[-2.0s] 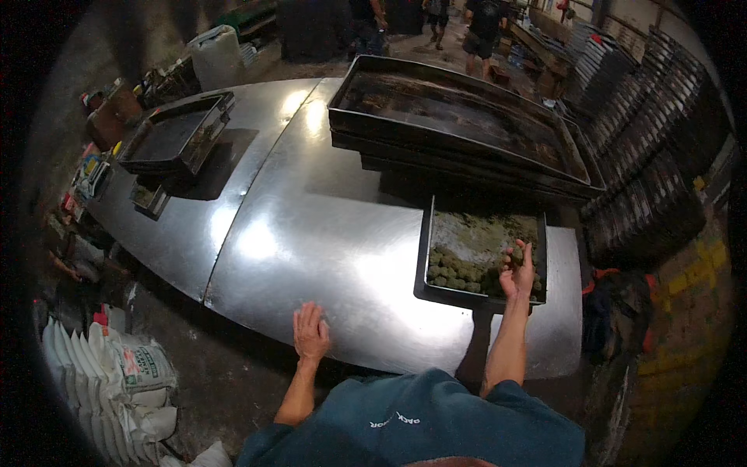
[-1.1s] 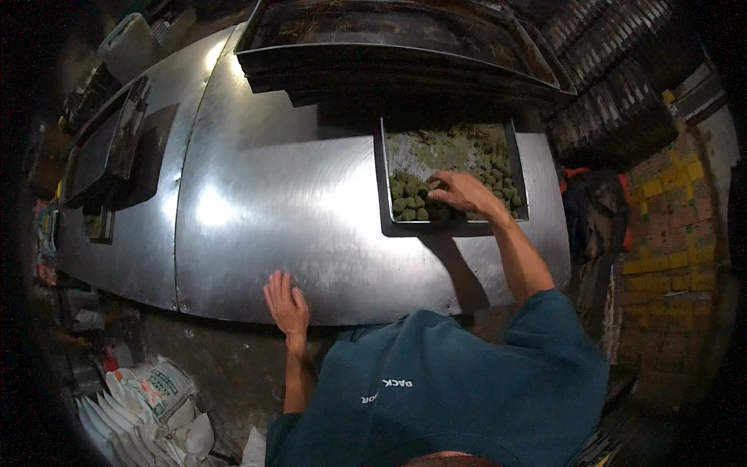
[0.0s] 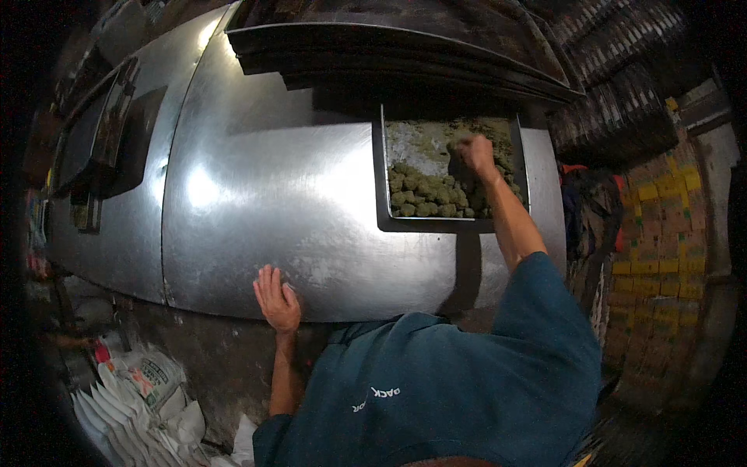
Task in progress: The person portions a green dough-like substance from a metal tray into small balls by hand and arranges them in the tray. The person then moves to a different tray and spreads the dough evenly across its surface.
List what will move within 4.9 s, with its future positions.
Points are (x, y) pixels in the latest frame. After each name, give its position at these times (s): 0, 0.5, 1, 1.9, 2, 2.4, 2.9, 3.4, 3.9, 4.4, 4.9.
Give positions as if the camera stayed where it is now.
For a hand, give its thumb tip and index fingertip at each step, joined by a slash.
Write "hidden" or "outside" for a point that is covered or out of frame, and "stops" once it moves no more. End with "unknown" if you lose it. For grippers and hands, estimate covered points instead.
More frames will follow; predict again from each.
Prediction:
green dough ball: (460, 148) (438, 145) (441, 138) (482, 152) (494, 140) (479, 143) (463, 190) hidden hidden hidden hidden
green dough ball: hidden hidden hidden hidden hidden hidden hidden hidden (466, 153) (453, 137) (466, 141)
right hand: (463, 145)/(463, 143) (432, 139)/(443, 146) (440, 132)/(450, 143) (489, 129)/(480, 131) (508, 126)/(499, 123) (479, 123)/(474, 136) (459, 190)/(464, 187) (445, 140)/(444, 133) (469, 152)/(468, 148) (446, 144)/(447, 140) (467, 114)/(460, 125)

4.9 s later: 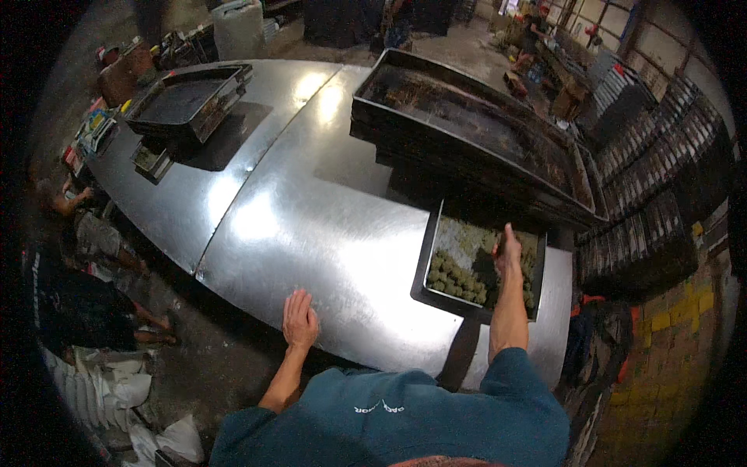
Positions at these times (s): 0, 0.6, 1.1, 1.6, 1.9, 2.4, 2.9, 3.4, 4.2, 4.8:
green dough ball: (500, 249) (486, 242) (509, 251) (515, 254) (501, 265) (505, 278) hidden hidden hidden hidden
green dough ball: hidden hidden hidden hidden hidden hidden hidden (486, 262) (501, 236) (495, 227)
left hand: (309, 309)/(307, 296) (308, 309)/(307, 295) (308, 309)/(307, 296) (308, 309)/(307, 296) (309, 308)/(306, 295) (309, 309)/(309, 295) (303, 311)/(303, 297) (301, 311)/(301, 297) (316, 309)/(314, 295) (385, 344)/(387, 324)
right hand: (507, 226)/(499, 234) (484, 230)/(485, 243) (522, 241)/(515, 240) (531, 244)/(524, 242) (519, 245)/(506, 261) (509, 262)/(500, 274) (503, 230)/(506, 224) (489, 260)/(489, 255) (504, 210)/(497, 223) (489, 215)/(491, 224)

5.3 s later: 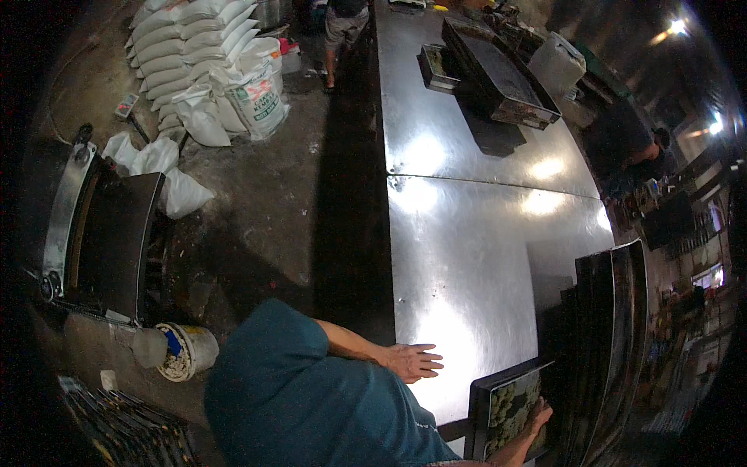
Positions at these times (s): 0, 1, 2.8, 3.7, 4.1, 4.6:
green dough ball: (539, 411) (536, 426) hidden hidden hidden hidden
green dough ball: hidden hidden hidden (525, 455) (526, 440) (528, 426)
left hand: (418, 380)/(436, 374) (417, 377)/(434, 371) (401, 367)/(416, 366) (405, 367)/(421, 365) stops
right hand: (543, 394)/(535, 407) (553, 426)/(552, 418) (523, 424)/(535, 430) (532, 450)/(535, 447) (540, 438)/(527, 438) (538, 420)/(529, 422)

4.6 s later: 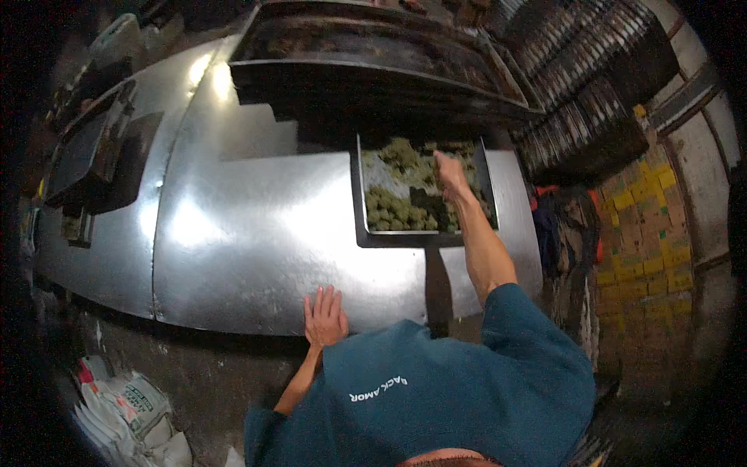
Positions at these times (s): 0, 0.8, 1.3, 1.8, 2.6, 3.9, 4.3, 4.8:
green dough ball: (439, 167) (437, 164) (471, 192) hidden hidden hidden hidden hidden
green dough ball: hidden hidden hidden hidden (432, 172) (446, 163) (472, 165) (435, 163)
left hand: (340, 311)/(337, 293) (344, 310)/(340, 292) (340, 310)/(338, 292) (340, 313)/(337, 296) (339, 313)/(338, 296) (347, 306)/(342, 289) (342, 309)/(339, 292) (325, 312)/(321, 293)
right hand: (434, 154)/(434, 165) (440, 146)/(436, 156) (462, 187)/(469, 185) (436, 168)/(435, 163) (435, 175)/(433, 171) (457, 145)/(449, 152) (470, 154)/(467, 160) (433, 162)/(438, 168)

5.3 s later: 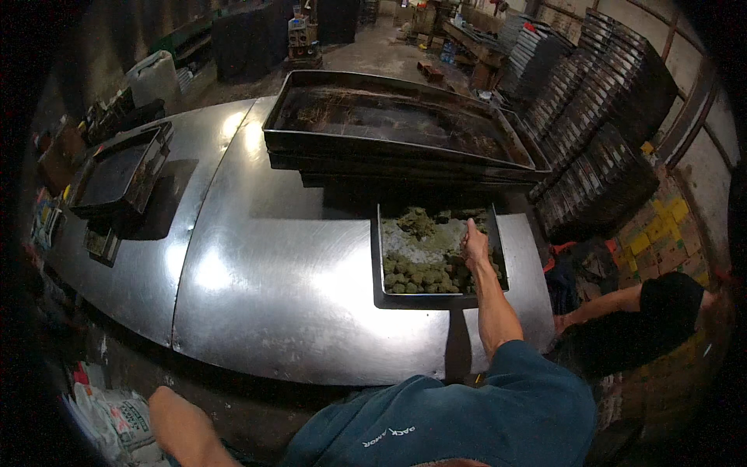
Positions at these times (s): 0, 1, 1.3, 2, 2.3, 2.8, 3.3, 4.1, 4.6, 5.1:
green dough ball: (467, 237) (494, 261) hidden hidden hidden hidden hidden hidden hidden hidden
green dough ball: hidden hidden hidden (449, 236) (451, 229) (440, 226) (443, 218) (441, 216) (459, 224) (462, 241)
right hand: (468, 221)/(463, 235) (495, 250)/(492, 257) (440, 238)/(440, 229) (446, 232)/(445, 232) (451, 212)/(448, 217) (431, 224)/(438, 224) (432, 210)/(434, 213) (425, 204)/(438, 210) (460, 204)/(450, 206) (464, 223)/(456, 222)

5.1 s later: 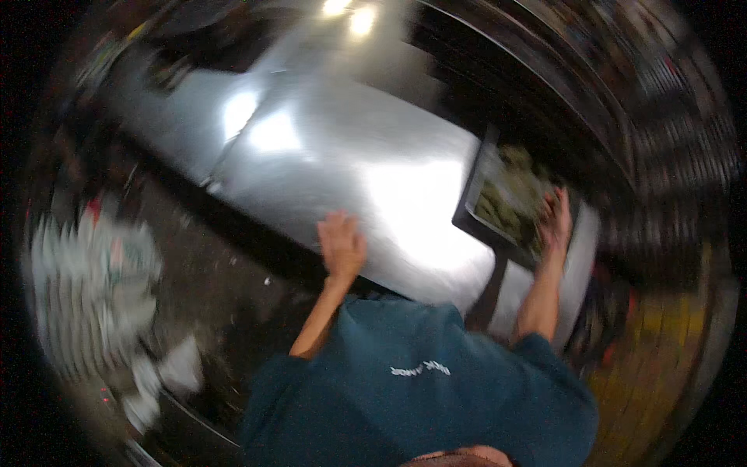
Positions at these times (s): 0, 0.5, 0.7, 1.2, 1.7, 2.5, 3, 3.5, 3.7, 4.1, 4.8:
green dough ball: hidden hidden hidden (533, 202) (534, 187) (544, 202) (552, 209) (553, 214) (560, 226) (549, 215) hidden
right hand: (562, 192)/(553, 187) (549, 198)/(552, 194) (538, 181)/(539, 178) (532, 202)/(536, 195) (531, 178)/(531, 189) (555, 194)/(549, 190) (566, 199)/(558, 199) (569, 200)/(558, 207) (578, 215)/(563, 216) (548, 211)/(551, 218) (527, 181)/(528, 184)

